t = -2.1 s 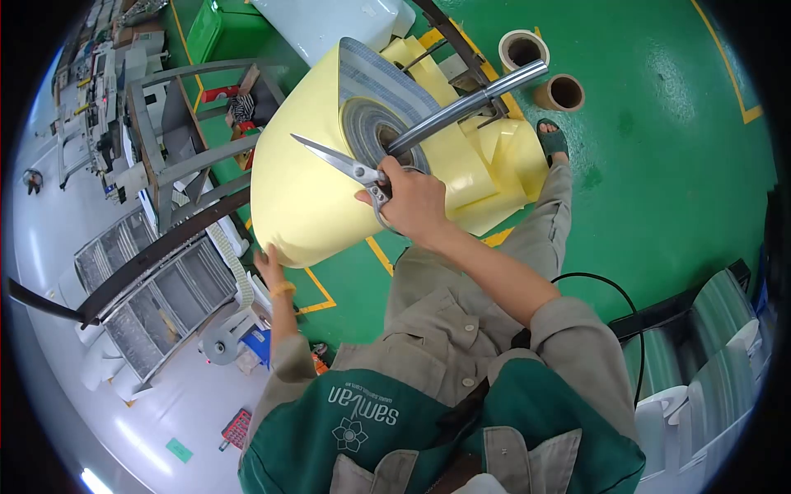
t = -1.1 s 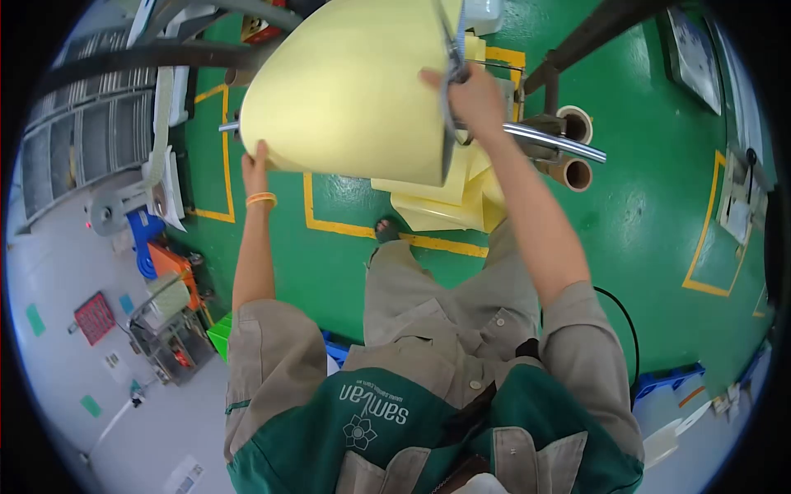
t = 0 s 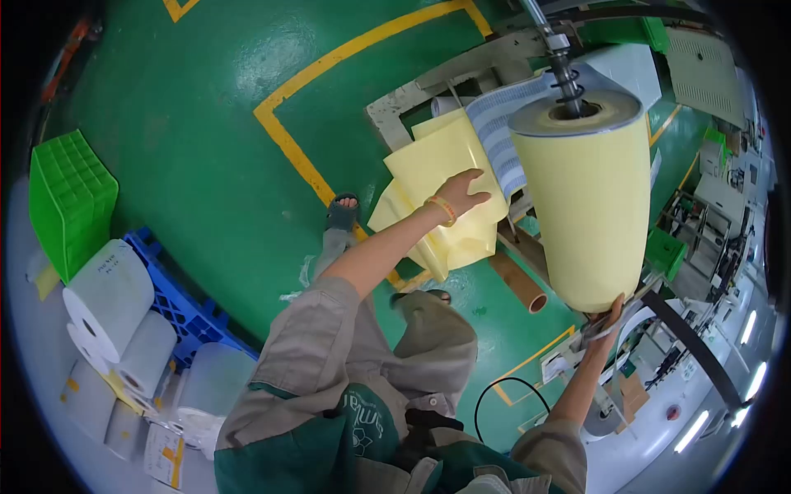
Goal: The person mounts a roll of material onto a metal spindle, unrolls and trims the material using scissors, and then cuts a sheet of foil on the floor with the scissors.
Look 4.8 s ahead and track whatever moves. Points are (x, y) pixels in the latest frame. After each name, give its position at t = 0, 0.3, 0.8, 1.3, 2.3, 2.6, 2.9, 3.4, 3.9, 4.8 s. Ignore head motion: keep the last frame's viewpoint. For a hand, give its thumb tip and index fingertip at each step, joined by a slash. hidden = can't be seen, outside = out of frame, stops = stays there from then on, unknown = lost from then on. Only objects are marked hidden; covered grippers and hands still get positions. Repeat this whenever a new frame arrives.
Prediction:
large yellow-backed foil roll: (583, 198) (602, 193) (624, 201) (618, 199) (596, 193) (590, 203) (594, 198) (590, 206) (571, 214) (588, 139)
metal scissors: (618, 315) (612, 316) (589, 323) (556, 290) (549, 303) (559, 337) (575, 327) (550, 313) (562, 306) (513, 248)
loose yellow backing sheet: (439, 185) (444, 198) (442, 191) (435, 192) (451, 202) stops
left hand: (488, 197)/(481, 174) (457, 138)/(445, 124) (424, 171)/(427, 157) (457, 149)/(448, 124) (396, 190)/(403, 192) (376, 176)/(383, 179) (368, 173)/(375, 175) (391, 205)/(398, 212) (415, 170)/(427, 174) (465, 119)/(471, 117)
right hand: (620, 295)/(613, 289) (618, 304)/(617, 292) (593, 317)/(600, 311) (553, 265)/(561, 267) (556, 288)/(553, 298) (571, 327)/(567, 324) (582, 307)/(577, 317) (557, 290)/(555, 304) (575, 296)/(573, 305) (511, 242)/(511, 242)

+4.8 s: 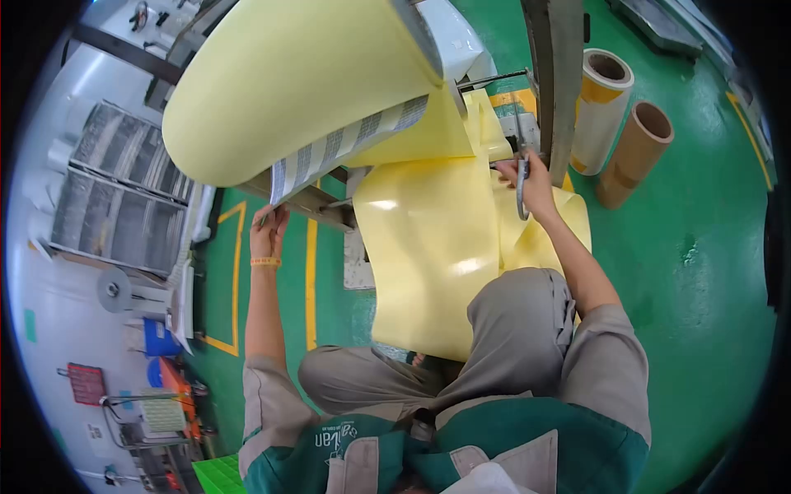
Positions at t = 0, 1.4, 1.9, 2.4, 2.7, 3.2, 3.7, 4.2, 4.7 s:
large yellow-backed foil roll: (297, 80) (312, 51) (297, 63) (299, 57) (299, 62) (294, 62) (300, 70) (293, 62) (311, 37)
metal scissors: (520, 161) (505, 77) (528, 87) (455, 79) (470, 97) (470, 112) (479, 134) (523, 110) (446, 115)
left hand: (269, 213)/(270, 206) (173, 150)/(174, 165) (173, 156)/(182, 153) (198, 176)/(206, 179) (211, 179)/(219, 182) (198, 174)/(205, 181) (171, 146)/(177, 156) (162, 131)/(172, 138) (163, 141)/(169, 148)
right hand: (500, 165)/(513, 164) (448, 85)/(471, 81) (476, 76)/(491, 86) (431, 90)/(451, 84) (441, 114)/(460, 110) (452, 125)/(468, 114) (471, 148)/(486, 145) (488, 102)/(504, 101) (436, 90)/(445, 96)

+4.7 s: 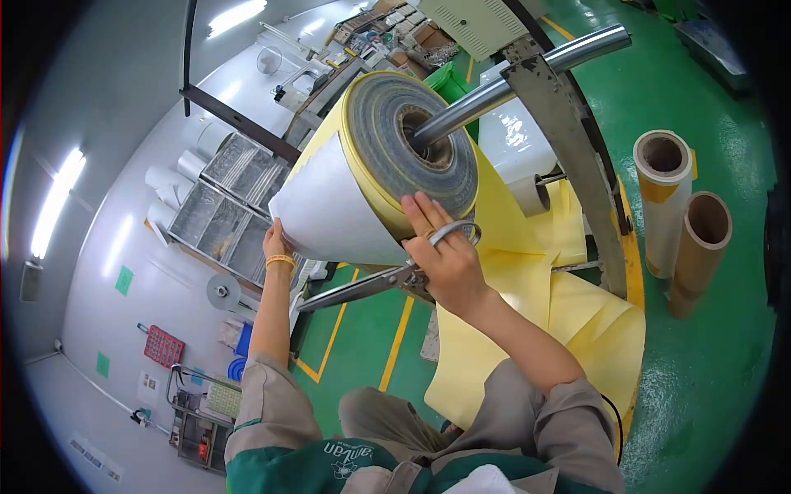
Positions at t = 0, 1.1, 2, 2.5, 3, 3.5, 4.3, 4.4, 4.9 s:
large yellow-backed foil roll: (371, 167) (376, 167) (380, 170) (345, 196) (359, 182) (368, 173) stops
metal scissors: (398, 275) (587, 318) (626, 362) (640, 380) stops
left hand: (276, 218)/(281, 222) (283, 227)/(288, 229) (278, 180)/(285, 190) (294, 229)/(296, 226) (299, 241)/(304, 231) (301, 245)/(302, 236) (278, 208)/(292, 216) (273, 208)/(288, 209) (282, 220)/(296, 218)
right hand: (415, 245)/(423, 249) (595, 332)/(600, 324) (434, 226)/(441, 191) (329, 138)/(373, 156) (407, 230)/(422, 191) (426, 229)/(440, 194) (386, 245)/(398, 201) (397, 239)/(422, 188) (411, 233)/(432, 190)

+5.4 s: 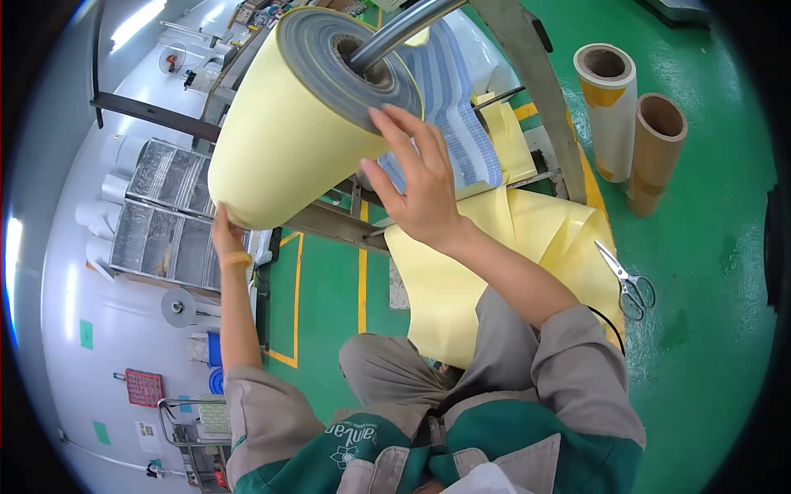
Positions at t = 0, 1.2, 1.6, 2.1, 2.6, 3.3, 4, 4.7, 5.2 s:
large yellow-backed foil roll: (307, 117) (302, 132) (295, 141) (296, 153) (303, 133) (317, 108) (319, 107) (322, 111) (313, 113)
left hand: (219, 204)/(229, 203) (232, 201)/(238, 204) (240, 210)/(239, 206) (220, 198)/(230, 193) (208, 184)/(226, 174) (243, 216)/(253, 208) (209, 199)/(227, 197) (220, 195)/(235, 188) (220, 192)/(227, 193)
right hand: (371, 168)/(377, 114) (272, 64)/(324, 53) (290, 98)/(337, 59) (294, 117)/(344, 57) (330, 181)/(362, 100) (352, 152)/(381, 80) (360, 179)/(383, 109) (382, 144)/(421, 81) (374, 162)/(385, 113)

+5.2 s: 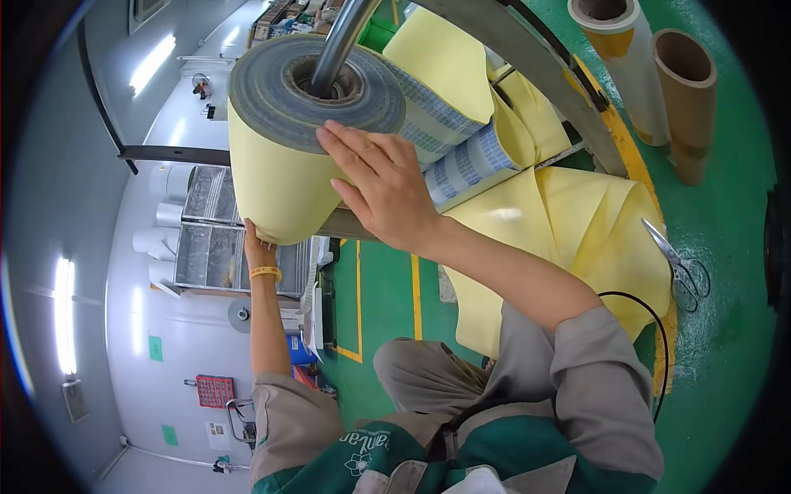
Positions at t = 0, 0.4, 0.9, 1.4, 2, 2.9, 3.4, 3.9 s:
left hand: (245, 219)/(256, 216) (232, 194)/(242, 193) (247, 214)/(241, 213) (232, 196)/(248, 189) (242, 211)/(241, 206) (231, 194)/(248, 186) (232, 200)/(247, 191) (261, 233)/(261, 233)
right hand: (342, 184)/(331, 136) (324, 195)/(337, 129) (418, 158)/(443, 103) (467, 152)/(474, 147) (490, 176)/(499, 171) (535, 221)/(541, 221) (556, 244)/(564, 245) (534, 237)/(541, 238)

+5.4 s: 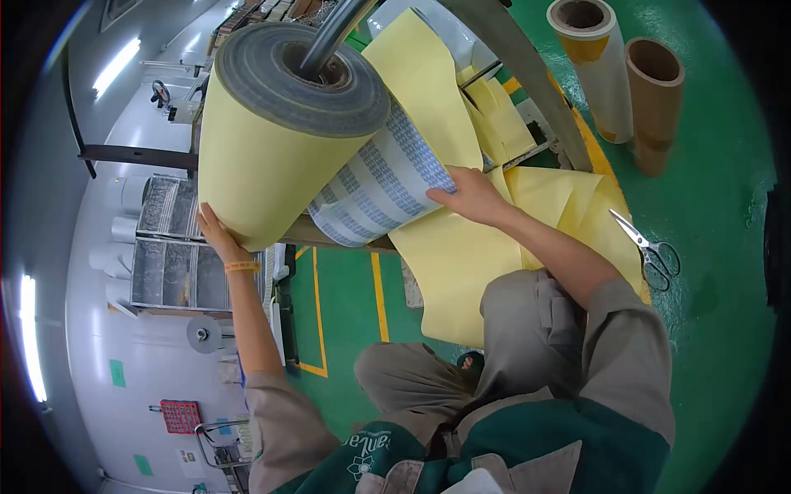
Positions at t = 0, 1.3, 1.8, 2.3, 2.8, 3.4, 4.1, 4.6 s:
large yellow-backed foil roll: (282, 133) (294, 145) (261, 160) (256, 153) (256, 149) (262, 144) (256, 140) (254, 143)
left hand: (203, 205)/(204, 205) (195, 193)/(211, 190) (199, 213)/(213, 211) (195, 202)/(211, 200) (197, 213)/(214, 205) (195, 197)/(211, 195) (219, 242)/(225, 232) (210, 232)/(221, 222)
right hand: (432, 194)/(433, 181) (295, 136)/(300, 63) (232, 126)/(214, 72) (220, 103)/(211, 60) (215, 112)/(198, 71) (214, 110)/(197, 65) (293, 144)/(259, 112) (282, 143)/(256, 103)

